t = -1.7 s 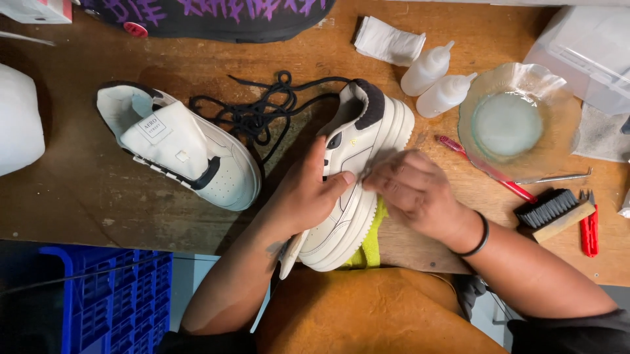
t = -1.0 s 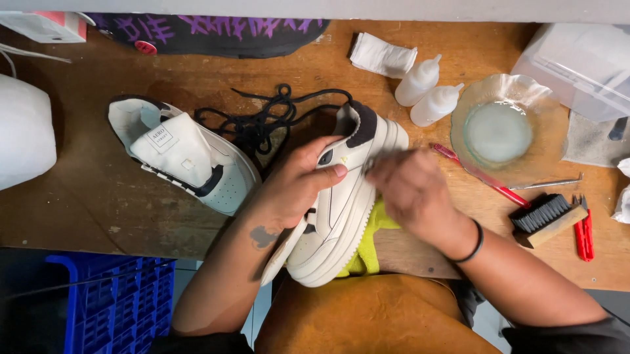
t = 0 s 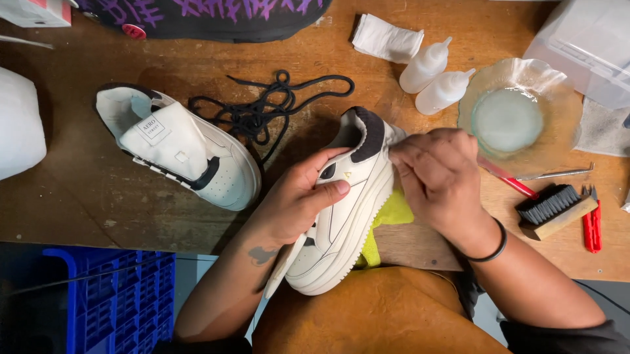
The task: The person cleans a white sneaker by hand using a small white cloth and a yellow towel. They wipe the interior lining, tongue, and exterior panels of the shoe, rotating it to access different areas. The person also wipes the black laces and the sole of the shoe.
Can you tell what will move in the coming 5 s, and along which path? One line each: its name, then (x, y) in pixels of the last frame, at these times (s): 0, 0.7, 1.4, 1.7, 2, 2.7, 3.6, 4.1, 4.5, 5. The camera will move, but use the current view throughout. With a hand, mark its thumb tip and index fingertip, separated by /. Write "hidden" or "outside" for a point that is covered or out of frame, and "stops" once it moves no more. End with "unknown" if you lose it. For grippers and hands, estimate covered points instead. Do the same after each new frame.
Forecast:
white sneaker with black trim: (345, 202) (363, 205) stops
small white cloth wad: (391, 148) (371, 187) (402, 174) (374, 176) (379, 174) (407, 163) (369, 177) (374, 173) (395, 166) (363, 203)
left hand: (348, 187)/(355, 151) (365, 205)/(375, 147) (358, 205)/(367, 146) (366, 207)/(375, 148) (367, 209)/(377, 149) (359, 198)/(364, 149) (367, 188)/(374, 164) (367, 188)/(374, 160) (351, 179)/(362, 179) (358, 176)/(353, 212)
right hand: (393, 163)/(387, 160) (382, 187)/(377, 183) (412, 168)/(414, 178) (379, 179)/(383, 181) (383, 175)/(389, 177) (420, 158)/(420, 166) (380, 171)/(384, 173) (385, 172)/(385, 174) (403, 157)/(404, 165) (376, 203)/(367, 203)

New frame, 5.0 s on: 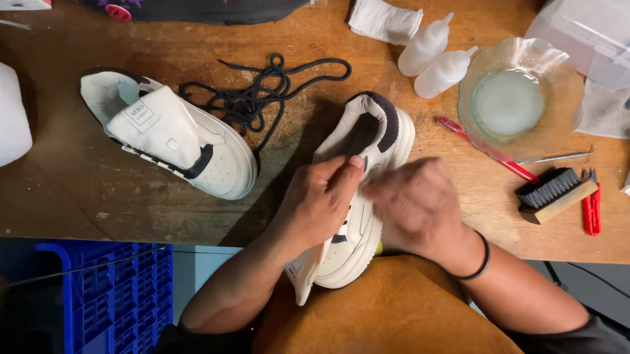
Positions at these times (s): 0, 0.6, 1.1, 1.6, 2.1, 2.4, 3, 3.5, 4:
white sneaker with black trim: (362, 192) (355, 186) (358, 192) (361, 192) (361, 194) (363, 191) (359, 187) (354, 179) (355, 180)
small white cloth wad: (362, 187) (352, 184) (362, 186) (361, 186) (359, 182) (369, 186) (419, 183) (497, 52) (473, 42)
left hand: (357, 160)/(352, 197) (350, 159)/(352, 191) (356, 163)/(357, 197) (354, 165)/(356, 195) (356, 164)/(359, 194) (355, 163)/(355, 195) (350, 153)/(325, 184) (344, 150)/(339, 173) (343, 142)/(350, 154)
right hand: (376, 187)/(366, 187) (364, 182)/(359, 181) (374, 185)/(369, 186) (372, 186)/(366, 186) (368, 184)/(364, 183) (384, 182)/(379, 180) (429, 176)/(429, 170) (510, 53)/(504, 50) (479, 50)/(475, 47)

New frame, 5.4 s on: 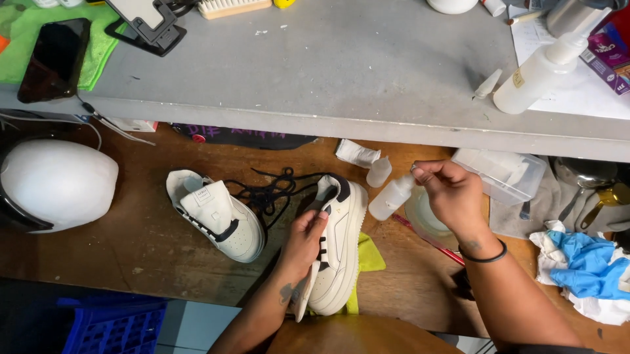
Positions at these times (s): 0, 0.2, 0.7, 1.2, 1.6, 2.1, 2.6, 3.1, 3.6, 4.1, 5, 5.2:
small white cloth wad: (415, 171) (404, 174) (370, 204) (337, 233) (337, 227) (337, 221) (331, 222) (336, 220) (334, 221) (329, 221) (329, 237) (333, 225)
translucent squeeze bottle: (391, 198) (396, 188) stops
left hand: (325, 213)/(331, 221) (327, 214)/(331, 222) (326, 223)/(331, 222) (330, 226)/(333, 229) (333, 226)/(336, 230) (333, 225)/(338, 231) (335, 226)/(341, 233) (336, 228)/(341, 234) (335, 229)/(340, 234) (336, 228)/(342, 234) (326, 226)/(332, 229) (325, 226)/(331, 229)
right hand: (415, 171)/(416, 169) (406, 173)/(407, 178) (407, 178)/(404, 177) (342, 235)/(339, 232) (343, 225)/(342, 225) (341, 219)/(342, 221) (335, 221)/(336, 222) (340, 220)/(340, 220) (338, 221)/(338, 220) (335, 221)/(334, 221) (335, 230)/(331, 232) (338, 226)/(334, 226)

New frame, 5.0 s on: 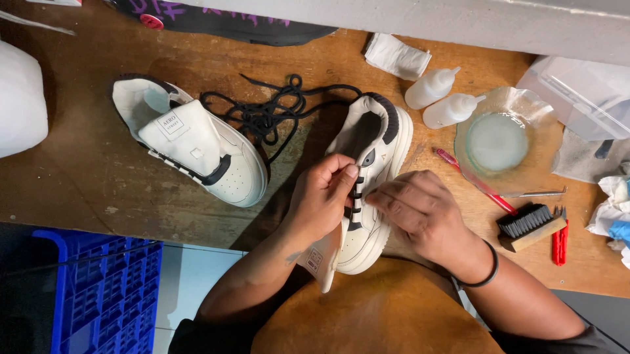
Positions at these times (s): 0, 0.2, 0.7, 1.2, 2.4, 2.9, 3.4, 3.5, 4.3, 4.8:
small white cloth wad: (366, 200) (373, 181) (373, 171) (362, 193) (364, 204) (367, 197) (389, 186) (394, 182) (372, 196) (371, 209)
left hand: (352, 169)/(359, 172) (351, 169)/(358, 172) (352, 169)/(359, 171) (357, 169)/(364, 174) (364, 176)/(372, 179) (362, 177)/(370, 180) (360, 178)/(364, 173) (357, 181)/(361, 169) (350, 193)/(357, 162) (356, 205)/(356, 155)
right hand: (377, 192)/(369, 193) (380, 184)/(374, 184) (377, 176)/(374, 173) (374, 192)/(371, 195) (370, 198)/(371, 202) (376, 195)/(375, 197) (392, 180)/(391, 184) (399, 177)/(396, 181) (379, 205)/(365, 203) (374, 216)/(363, 211)

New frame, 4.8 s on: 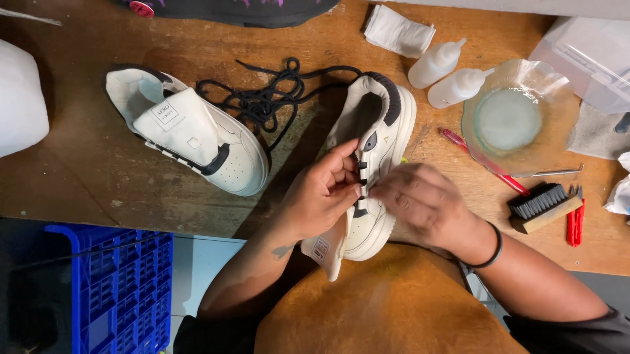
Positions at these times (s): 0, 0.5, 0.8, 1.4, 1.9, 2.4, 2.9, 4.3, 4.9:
small white cloth wad: (372, 193) (372, 183) (364, 192) (371, 186) (373, 167) (365, 206) (371, 209) (379, 198) (373, 174)
left hand: (358, 190)/(357, 138) (359, 191)/(358, 140) (361, 191)/(359, 140) (358, 189)/(356, 139) (357, 189)/(356, 139) (353, 205)/(358, 139) (359, 205)/(360, 139) (342, 196)/(346, 134) (339, 193)/(345, 131)
right hand: (376, 200)/(364, 195) (376, 187)/(366, 185) (376, 189)/(367, 189) (374, 187)/(367, 186) (378, 168)/(368, 167) (381, 207)/(372, 206) (379, 221)/(368, 216) (388, 203)/(382, 206) (387, 181)/(371, 177)

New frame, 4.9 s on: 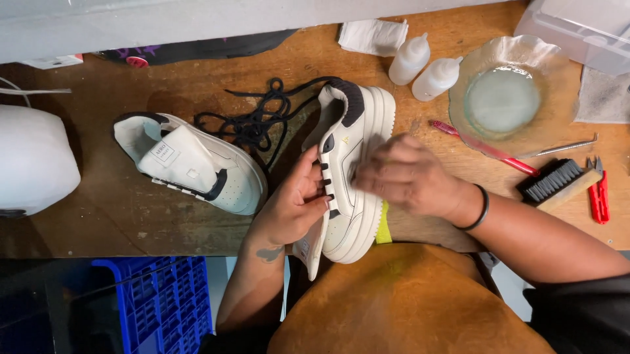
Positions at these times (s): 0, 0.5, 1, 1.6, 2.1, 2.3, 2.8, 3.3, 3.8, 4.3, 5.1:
white sneaker with black trim: (349, 172) (346, 169) (349, 180) (344, 196) (365, 220) (377, 227) (345, 208) (340, 175) (315, 191) (242, 237) (256, 293)
small white cloth wad: (355, 181) (340, 179) (392, 139) (454, 202) (465, 215) (462, 241) (622, 176) (512, 199) stops
yellow towel: (383, 224) (383, 224) (383, 224) (383, 224) (383, 224) (383, 224) (383, 224) (383, 224) (383, 224) (383, 224) (178, 253)
left hand: (331, 203)/(327, 143) (321, 201)/(320, 144) (320, 219)/(330, 154) (329, 202)/(314, 153) (352, 242)/(321, 191) (364, 255)/(337, 208) (338, 234)/(312, 182) (340, 179)/(315, 139) (322, 196)/(290, 159) (222, 253)/(191, 212) (228, 284)/(225, 238)
right hand: (364, 188)/(352, 185) (355, 177)/(344, 173) (400, 137)/(388, 134) (467, 201)/(462, 194) (481, 210)/(475, 203) (467, 242)/(466, 238) (625, 168)/(625, 168) (525, 216)/(512, 201) (494, 198)/(496, 193) (355, 181)/(348, 163) (233, 263)/(193, 234)

